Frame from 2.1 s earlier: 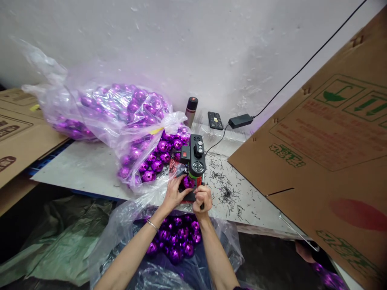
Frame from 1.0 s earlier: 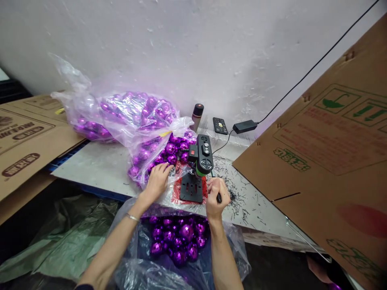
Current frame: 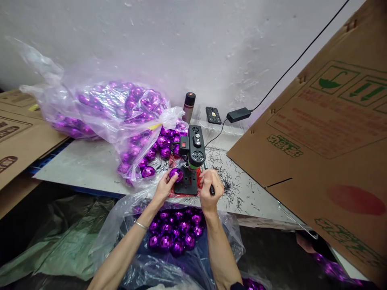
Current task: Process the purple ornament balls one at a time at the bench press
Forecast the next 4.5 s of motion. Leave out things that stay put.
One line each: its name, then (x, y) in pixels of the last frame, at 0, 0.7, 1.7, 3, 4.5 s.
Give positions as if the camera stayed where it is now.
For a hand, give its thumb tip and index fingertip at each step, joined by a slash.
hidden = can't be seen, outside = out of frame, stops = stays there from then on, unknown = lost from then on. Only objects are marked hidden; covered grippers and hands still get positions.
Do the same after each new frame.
black press lever handle: (212, 189) (212, 190) (206, 196) (211, 191) (215, 186)
purple ornament ball: (177, 175) (187, 177) (188, 178) hidden hidden
purple ornament ball: (148, 172) (148, 172) (148, 172) (147, 169) (188, 177)
left hand: (177, 173)/(176, 171) (190, 182)/(185, 170) (191, 182)/(186, 171) (151, 173)/(154, 167) (189, 183)/(185, 171)
right hand: (208, 173)/(201, 185) (209, 175)/(200, 185) (205, 186)/(196, 190) (208, 175)/(200, 187) (211, 169)/(204, 183)

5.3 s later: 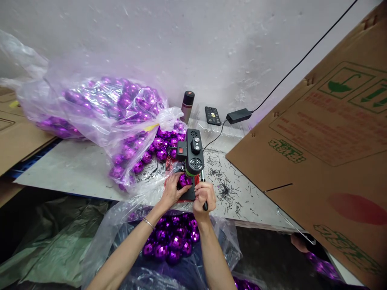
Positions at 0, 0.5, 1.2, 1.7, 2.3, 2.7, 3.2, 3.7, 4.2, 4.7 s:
black press lever handle: (205, 205) (204, 205) (216, 194) (211, 199) (211, 199) (215, 194) (215, 196) (214, 197) (205, 205) (205, 205)
purple ornament ball: (184, 180) (184, 181) (182, 186) (171, 241) hidden hidden hidden hidden hidden hidden
purple ornament ball: hidden hidden hidden hidden (163, 163) (175, 180) (183, 180) (185, 180) stops
left hand: (188, 184)/(184, 174) (188, 184)/(184, 174) (188, 189)/(182, 177) (168, 172)/(172, 165) (167, 170)/(165, 158) (178, 184)/(174, 173) (185, 186)/(180, 173) (188, 187)/(185, 173) stops
right hand: (203, 191)/(194, 197) (204, 194)/(194, 197) (212, 175)/(203, 189) (209, 181)/(200, 195) (208, 181)/(200, 195) (212, 174)/(203, 189) (211, 177)/(203, 192) (210, 178)/(202, 191) (204, 190)/(195, 197) (203, 193)/(194, 198)

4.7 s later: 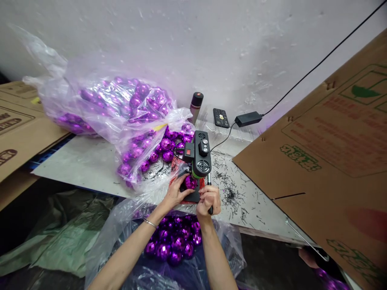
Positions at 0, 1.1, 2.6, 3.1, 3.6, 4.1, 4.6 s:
black press lever handle: (210, 209) (214, 206) (221, 201) (221, 204) (211, 209) stops
purple ornament ball: (190, 183) (188, 219) hidden hidden hidden hidden hidden
left hand: (193, 189)/(190, 175) (187, 223)/(184, 198) (191, 188)/(185, 174) (194, 190)/(190, 175) stops
right hand: (209, 196)/(199, 200) (211, 189)/(202, 201) (216, 183)/(207, 195) (215, 185)/(207, 197) (209, 195)/(199, 200) stops

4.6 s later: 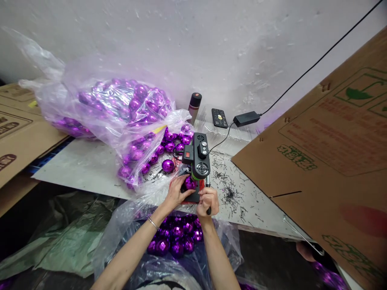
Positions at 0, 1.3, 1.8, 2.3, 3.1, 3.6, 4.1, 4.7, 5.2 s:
black press lever handle: (209, 209) (215, 207) (219, 205) (218, 206) (211, 209) (210, 210) (223, 201) (215, 207) (214, 207)
purple ornament ball: (167, 167) (167, 164) (185, 183) (190, 184) (191, 183) (191, 183) (190, 185) (175, 250) hidden
left hand: (194, 190)/(189, 176) (174, 165)/(169, 157) (188, 187)/(183, 175) (194, 189)/(190, 175) (195, 189)/(189, 175) (194, 189)/(189, 175) (193, 190)/(188, 176) (154, 156)/(152, 152) (169, 165)/(169, 156)
right hand: (207, 198)/(199, 202) (213, 189)/(204, 201) (214, 187)/(206, 200) (214, 189)/(204, 199) (209, 197)/(200, 201) (207, 198)/(198, 200) (216, 184)/(207, 195) (211, 190)/(202, 201) (210, 191)/(203, 203)

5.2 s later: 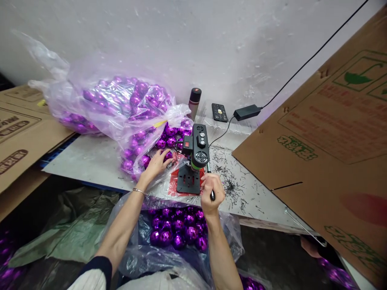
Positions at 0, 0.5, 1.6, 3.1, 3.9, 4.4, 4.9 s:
purple ornament ball: (167, 156) (172, 164) (191, 176) (187, 194) hidden hidden hidden
purple ornament ball: hidden hidden hidden hidden (163, 149) (181, 174) (190, 175)
left hand: (170, 160)/(170, 151) (170, 161)/(172, 161) (195, 182)/(190, 169) (190, 203)/(186, 185) (167, 147)/(164, 144) (185, 175)/(178, 168) (193, 180)/(187, 168)

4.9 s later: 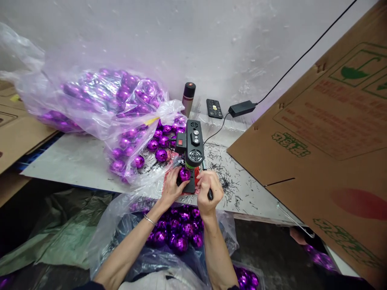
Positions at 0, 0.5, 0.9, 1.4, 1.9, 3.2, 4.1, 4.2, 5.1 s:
black press lever handle: (210, 194) (205, 197) (204, 199) (202, 200) (209, 194) (213, 191) (204, 199) (204, 199) (209, 194)
purple ornament ball: (184, 174) (186, 175) (186, 176) (187, 175) (175, 200) hidden hidden hidden hidden
purple ornament ball: (161, 155) (161, 155) (161, 155) (161, 155) (161, 155) (186, 175) (185, 174) (185, 173) (170, 211)
left hand: (188, 179)/(181, 167) (189, 180)/(184, 168) (189, 181)/(184, 168) (190, 180)/(184, 168) (172, 183)/(162, 166) (188, 181)/(182, 168) (188, 181)/(184, 168) (188, 182)/(184, 168) (160, 154)/(152, 145)
right hand: (206, 177)/(197, 187) (203, 183)/(194, 190) (203, 187)/(193, 191) (203, 185)/(194, 192) (207, 178)/(197, 188) (209, 172)/(200, 185) (203, 187)/(193, 192) (203, 188)/(194, 192) (205, 178)/(197, 190)

